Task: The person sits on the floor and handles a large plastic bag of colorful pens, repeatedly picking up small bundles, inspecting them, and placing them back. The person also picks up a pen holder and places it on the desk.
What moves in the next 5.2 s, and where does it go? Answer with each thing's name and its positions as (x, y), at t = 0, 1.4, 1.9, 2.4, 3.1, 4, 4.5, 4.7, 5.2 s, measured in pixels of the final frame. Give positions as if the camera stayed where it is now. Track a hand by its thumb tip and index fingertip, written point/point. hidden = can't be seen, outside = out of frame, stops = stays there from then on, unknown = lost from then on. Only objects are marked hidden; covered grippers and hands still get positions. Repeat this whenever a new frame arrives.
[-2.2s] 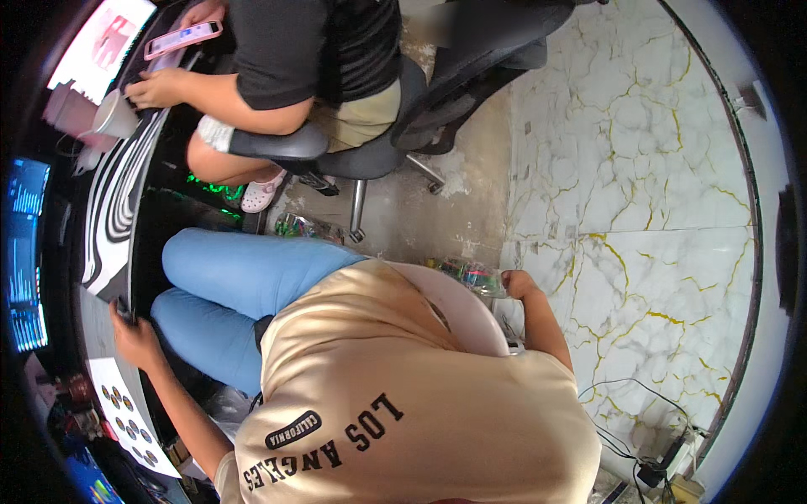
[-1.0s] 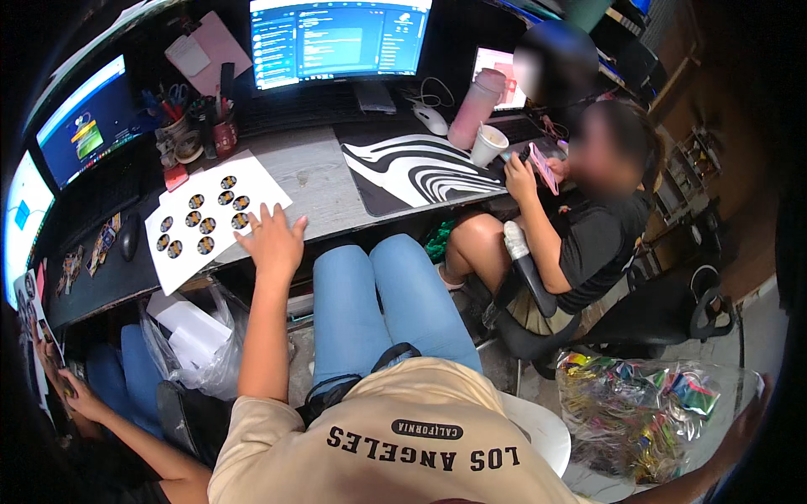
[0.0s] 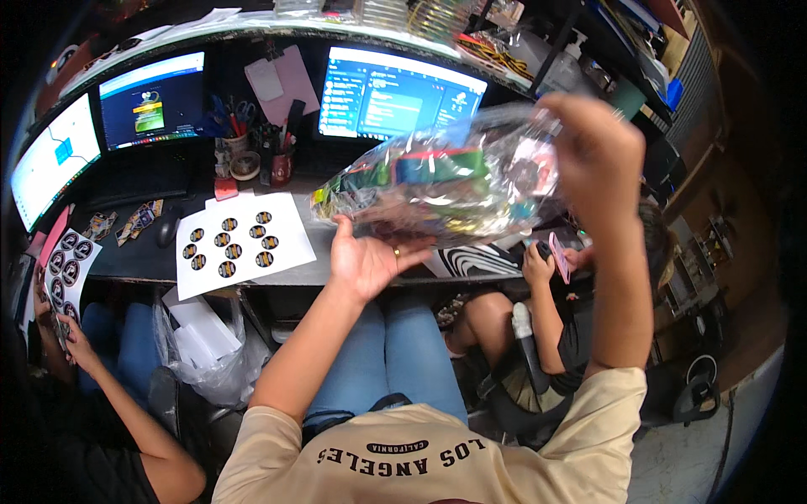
large clear plastic bag of colorful bundles: (435, 183) (378, 239) (376, 244) (377, 242) (372, 238) (373, 237) (376, 241) stops
left hand: (343, 211)/(407, 217) (316, 216)/(314, 213) (311, 266)/(312, 255) (314, 273)/(311, 261) (322, 289)/(328, 296) (330, 298)/(337, 309) (316, 285)/(318, 275) (317, 284)/(319, 277) (304, 287)/(310, 292)
right hand: (557, 132)/(543, 110) (356, 334)/(352, 320) (391, 347)/(382, 330) (356, 312)/(388, 261) (330, 292)/(330, 255) (327, 256)/(331, 222) (393, 291)/(417, 264) (412, 283)/(437, 259) (411, 290)/(443, 265)

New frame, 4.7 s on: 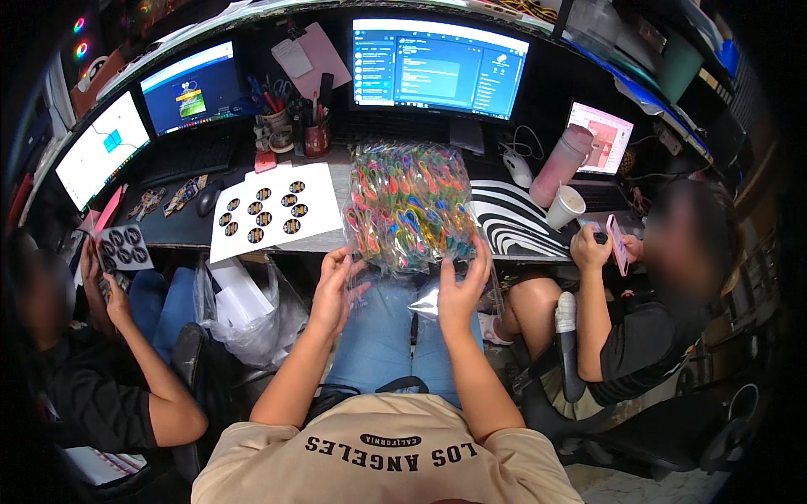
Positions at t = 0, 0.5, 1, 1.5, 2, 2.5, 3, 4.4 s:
left hand: (345, 257)/(351, 250) (333, 259)/(340, 265) (332, 261)/(338, 264) (334, 261)/(339, 265) (329, 262)/(337, 265) (329, 261)/(336, 266) (329, 260)/(337, 265) (337, 256)/(341, 257)
right hand: (448, 263)/(477, 238) (446, 270)/(482, 245) (425, 265)/(471, 231) (396, 263)/(444, 218) (410, 273)/(435, 224) (418, 261)/(441, 221) (430, 253)/(450, 218) (415, 252)/(435, 214)

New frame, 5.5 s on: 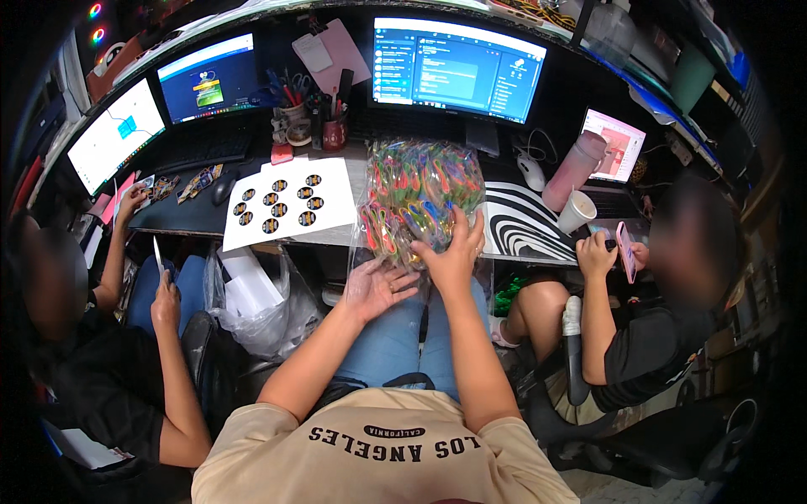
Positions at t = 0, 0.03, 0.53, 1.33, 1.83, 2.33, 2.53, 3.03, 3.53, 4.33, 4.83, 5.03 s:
right hand: (420, 241)/(455, 207) (421, 240)/(458, 206) (411, 274)/(417, 260) (380, 261)/(400, 235) (370, 239)/(378, 228) (376, 273)/(393, 240) (414, 266)/(460, 237) (415, 255)/(475, 233) (431, 257)/(481, 249) (400, 247)/(439, 208) (411, 235)/(433, 206) (418, 232)/(442, 210)

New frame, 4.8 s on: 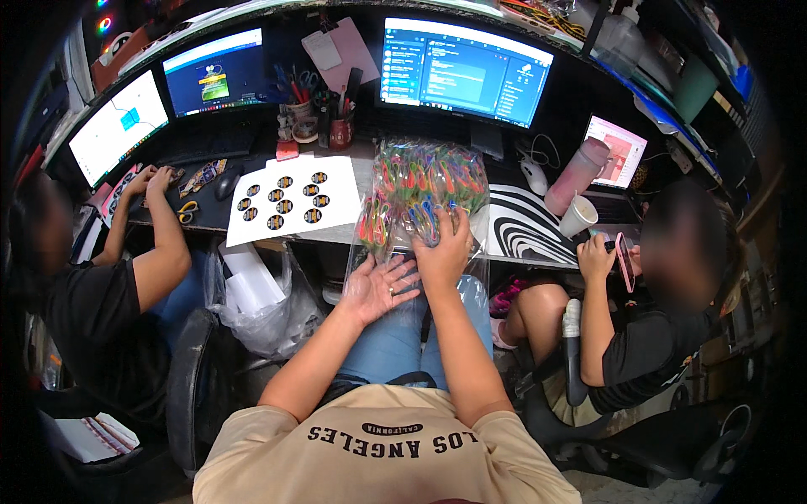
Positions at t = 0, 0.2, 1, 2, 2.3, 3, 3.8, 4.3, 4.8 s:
small clear packet of multicolored items with orange side: (436, 224) (438, 225) (447, 326) (441, 299) (435, 273) (432, 228) stops
left hand: (368, 252)/(403, 258) (370, 251)/(404, 257) (368, 251)/(401, 256) (369, 254)/(400, 257) (378, 260)/(412, 264) (381, 261)/(414, 268) (375, 250)/(405, 249) (377, 249)/(409, 248) (385, 264)/(418, 260)
right hand: (416, 239)/(439, 211) (423, 237)/(448, 215) (457, 342)/(465, 305) (435, 314)/(462, 294) (430, 285)/(460, 267) (411, 233)/(439, 215) (453, 223)/(472, 210) (441, 226)/(445, 204) (470, 227)/(454, 210)

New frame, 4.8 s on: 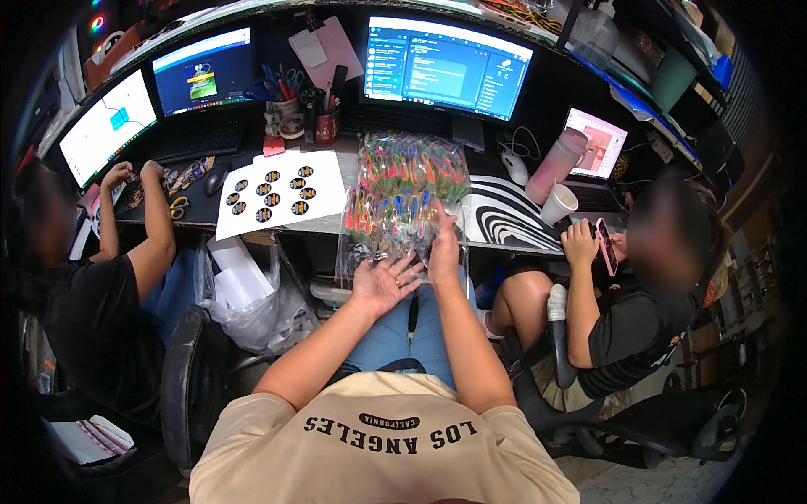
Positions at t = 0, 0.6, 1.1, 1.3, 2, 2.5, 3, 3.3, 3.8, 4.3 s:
left hand: (371, 254)/(403, 250) (420, 289)/(429, 272) (422, 235)/(422, 210) (416, 227)/(417, 207) (411, 238)/(412, 213) (424, 239)/(428, 199) (421, 227)/(427, 199) (425, 233)/(426, 199) (433, 234)/(436, 201) (412, 251)/(432, 195)
right hand: (452, 215)/(437, 200) (414, 247)/(438, 203) (423, 243)/(435, 219) (420, 246)/(435, 228) (436, 237)/(451, 214) (434, 231)/(441, 206) (436, 204)/(435, 192) (440, 207)/(439, 191) (438, 211)/(438, 195) (437, 227)/(439, 193)

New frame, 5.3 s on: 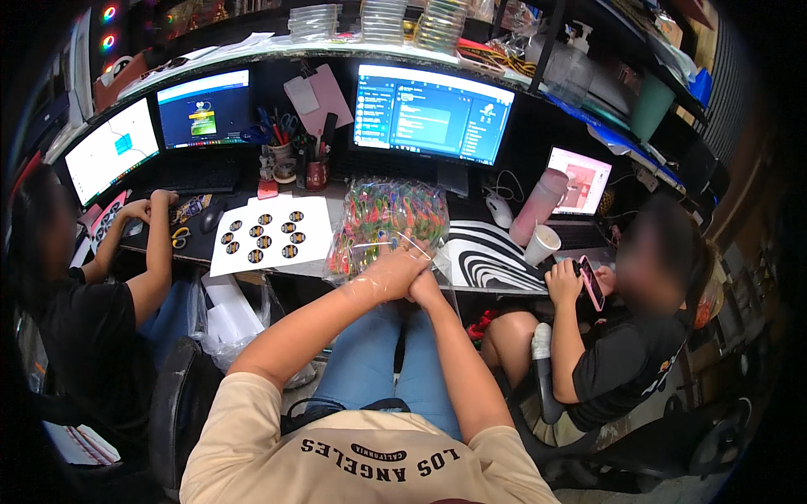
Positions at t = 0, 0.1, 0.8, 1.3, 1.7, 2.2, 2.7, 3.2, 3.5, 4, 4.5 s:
stack of clear packets with green and orange contents: (446, 10) (446, 10) (446, 10) (446, 13) (470, 14) (505, 17) (497, 17) (486, 38) stops
stack of clear packets with yellow contents: (438, 37) (438, 37) (438, 37) (438, 37) (438, 37) (438, 37) (438, 37) (438, 37) (428, 34) (429, 28) (479, 116)
left hand: (410, 291)/(431, 251) (413, 286)/(431, 251) (422, 288)/(416, 265) (424, 286)/(421, 254) (417, 283)/(419, 256) (417, 286)/(416, 258) (414, 281)/(414, 260) (415, 281)/(417, 255) stops
right hand: (398, 262)/(403, 246) (401, 261)/(406, 250) (439, 205)/(438, 178) outside (432, 4)/outside (441, 1)/outside (485, 42)/(501, 20) (449, 16)/outside (426, 26)/(456, 6) (417, 36)/(444, 18) (488, 165)/(509, 105)

